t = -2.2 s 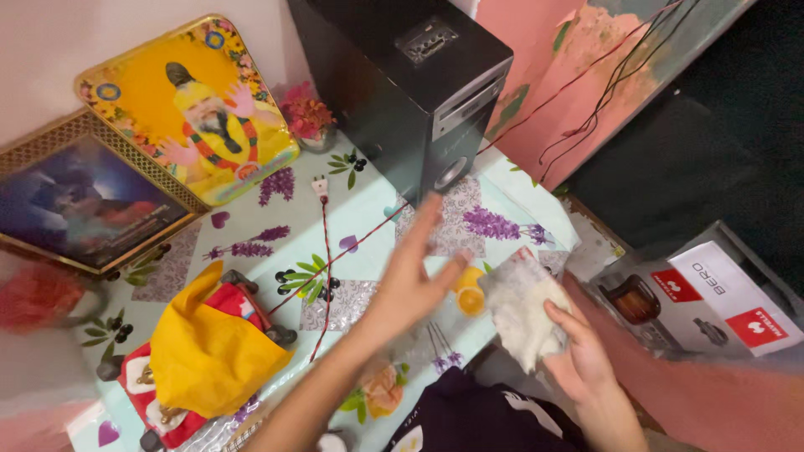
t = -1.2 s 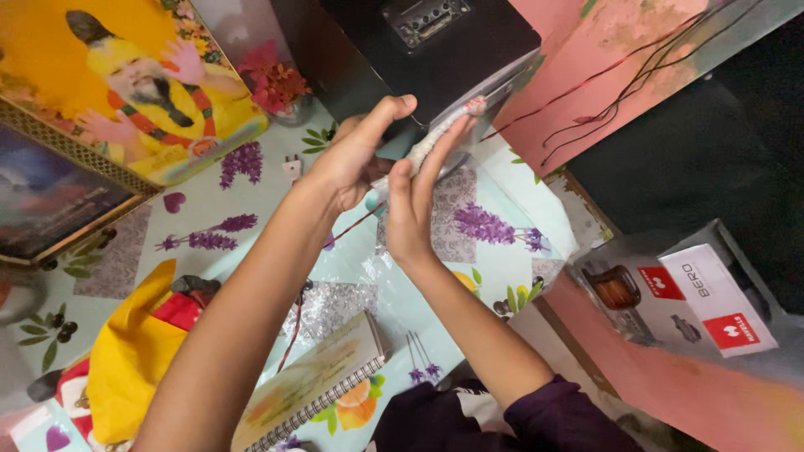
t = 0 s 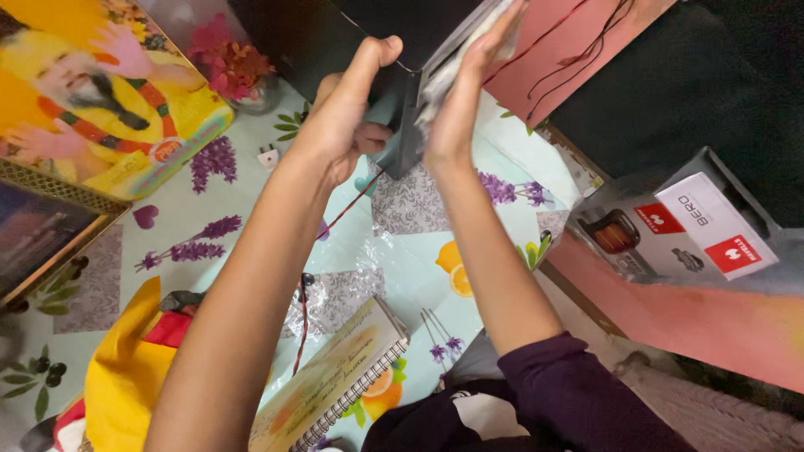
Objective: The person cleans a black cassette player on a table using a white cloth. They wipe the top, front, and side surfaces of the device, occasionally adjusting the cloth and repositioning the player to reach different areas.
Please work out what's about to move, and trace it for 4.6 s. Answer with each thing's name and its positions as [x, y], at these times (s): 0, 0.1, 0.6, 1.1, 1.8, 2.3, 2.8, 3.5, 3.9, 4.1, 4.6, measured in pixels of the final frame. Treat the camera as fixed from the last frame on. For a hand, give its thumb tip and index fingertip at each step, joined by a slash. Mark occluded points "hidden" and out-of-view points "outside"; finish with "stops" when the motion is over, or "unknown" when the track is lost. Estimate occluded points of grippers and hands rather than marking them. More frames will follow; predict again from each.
white cloth: [462, 60] [431, 87] [472, 58] [465, 69] [468, 68] [449, 106] [420, 142] [437, 141] [437, 124] [438, 125] [437, 132]
left hand: [389, 47]/[395, 86] [384, 44]/[397, 76] [393, 44]/[379, 74] [394, 43]/[362, 75] [391, 41]/[373, 60] [402, 45]/[368, 67] [404, 54]/[371, 67] [397, 47]/[387, 47] [383, 52]/[384, 49] [378, 55]/[386, 52] [382, 57]/[389, 59]
right hand: [489, 55]/[515, 12] [439, 102]/[477, 52] [490, 55]/[517, 18] [488, 72]/[488, 43] [503, 66]/[503, 33] [459, 115]/[481, 77] [417, 153]/[449, 121] [405, 166]/[437, 125] [434, 146]/[419, 129] [422, 154]/[413, 145] [420, 161]/[414, 150]

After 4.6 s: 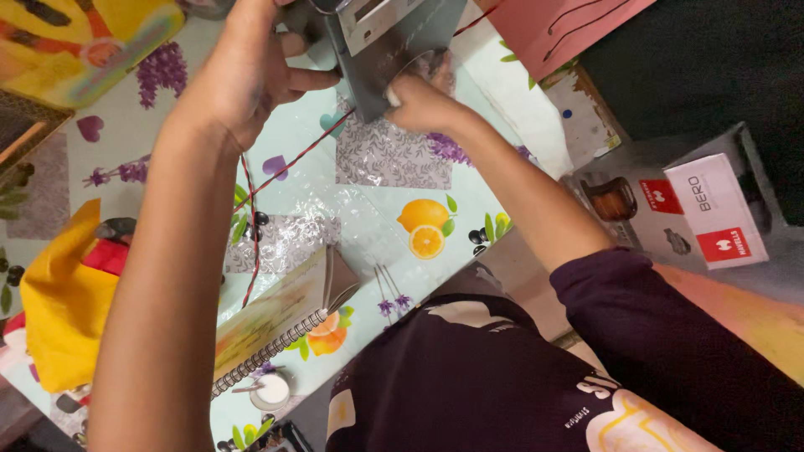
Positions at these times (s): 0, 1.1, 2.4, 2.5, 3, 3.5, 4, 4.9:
white cloth: [417, 75] [402, 95] [399, 80] [399, 78] [396, 69] [402, 69] [440, 104] [361, 74]
left hand: outside outside [307, 32]/[328, 34] [309, 35]/[329, 37] unknown
right hand: [393, 108]/[388, 93] [369, 114]/[385, 69] [388, 105]/[394, 60] [386, 103]/[395, 61] [393, 104]/[400, 86] [384, 98]/[378, 67] [437, 115]/[425, 97] [340, 91]/[398, 51]

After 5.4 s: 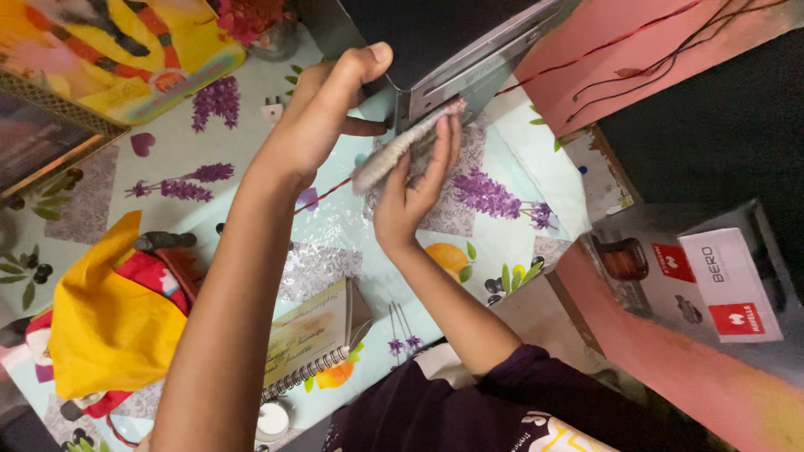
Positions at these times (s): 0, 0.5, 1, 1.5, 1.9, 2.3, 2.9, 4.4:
white cloth: [404, 144] [458, 103] [404, 134] [473, 89] [419, 126] [460, 120] [378, 160] [556, 67]
left hand: [370, 54]/[385, 71] [374, 51]/[386, 68] [368, 53]/[374, 72] [370, 41]/[381, 75] [364, 39]/[382, 59] [371, 39]/[391, 54] [352, 39]/[377, 38] [340, 76]/[360, 94]
right hand: [405, 150]/[448, 117] [463, 111]/[515, 76] [402, 146]/[467, 110] [482, 91]/[527, 65] [422, 131]/[475, 98] [490, 103]/[505, 87] [373, 174]/[415, 153] [600, 43]/outside

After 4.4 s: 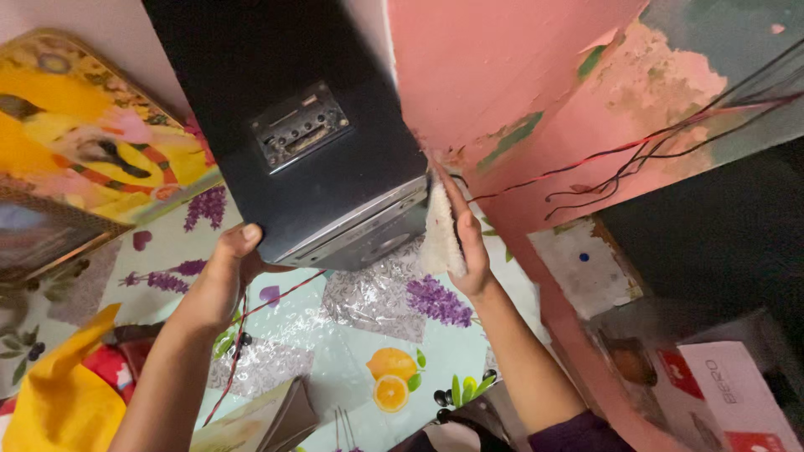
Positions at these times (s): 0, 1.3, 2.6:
white cloth: [440, 226] [430, 238] [447, 275]
left hand: [250, 232]/[287, 232] [242, 244]/[283, 242] [250, 234]/[271, 195]
right hand: [470, 213]/[436, 162] [435, 201]/[419, 194] [472, 261]/[448, 254]

